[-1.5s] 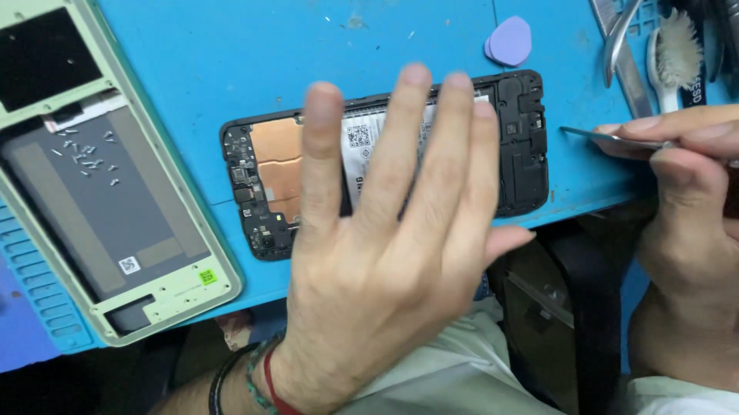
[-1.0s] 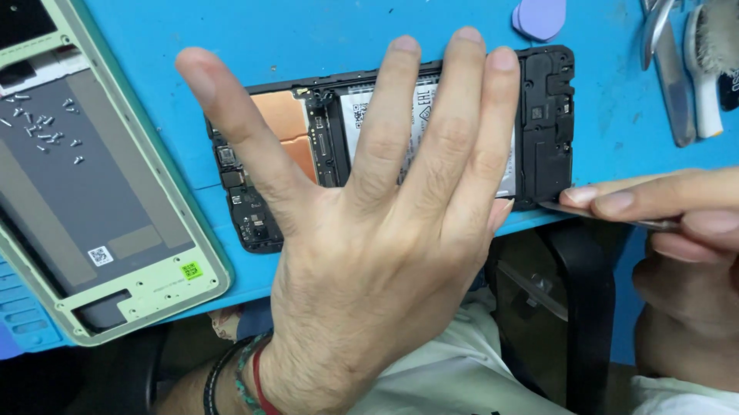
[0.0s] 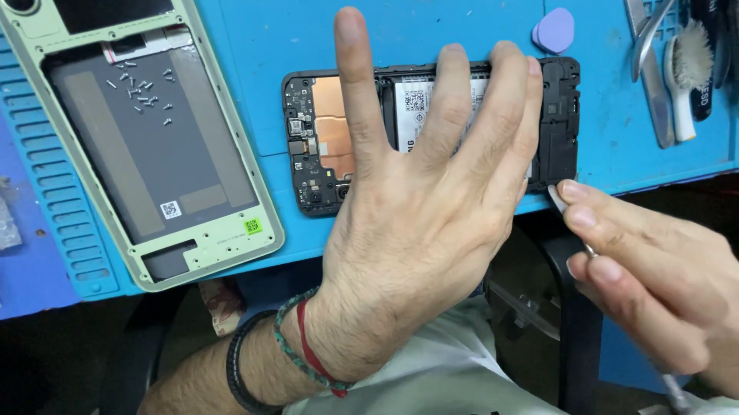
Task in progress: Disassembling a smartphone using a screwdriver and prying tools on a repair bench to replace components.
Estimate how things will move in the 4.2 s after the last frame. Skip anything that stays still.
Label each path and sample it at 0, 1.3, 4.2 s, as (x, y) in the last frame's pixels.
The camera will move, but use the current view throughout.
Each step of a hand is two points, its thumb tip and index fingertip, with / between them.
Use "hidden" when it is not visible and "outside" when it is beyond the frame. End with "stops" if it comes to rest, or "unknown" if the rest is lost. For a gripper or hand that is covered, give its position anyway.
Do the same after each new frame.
metal pry tool: (610, 277) (590, 266) hidden
black plastic speaker cover: (559, 124) (559, 124) (125, 140)
left hand: (503, 137)/(520, 61) (490, 133)/(512, 57) (416, 168)/(401, 113)
right hand: (594, 266)/(584, 221) (593, 266)/(572, 211) (140, 154)/(216, 174)

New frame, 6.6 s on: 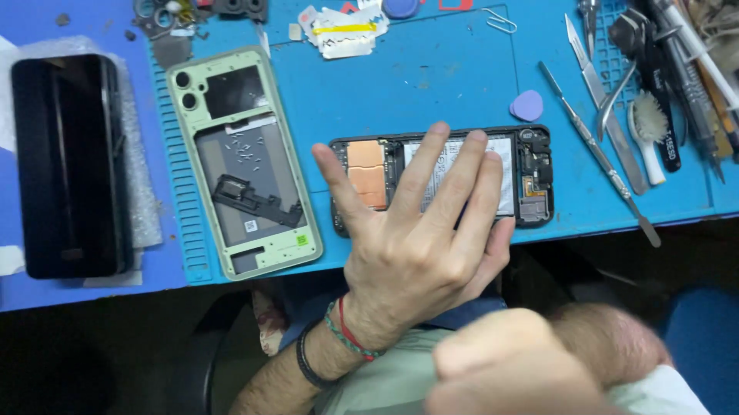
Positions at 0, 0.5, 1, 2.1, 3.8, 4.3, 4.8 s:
bubble wrap sleeve: hidden outside outside (417, 42) outside outside hidden
display panel with orange flex cable: hidden outside outside (207, 98) outside outside outside
left hand: (506, 209)/(492, 157) (382, 243)/(351, 207) outside outside outside outside outside

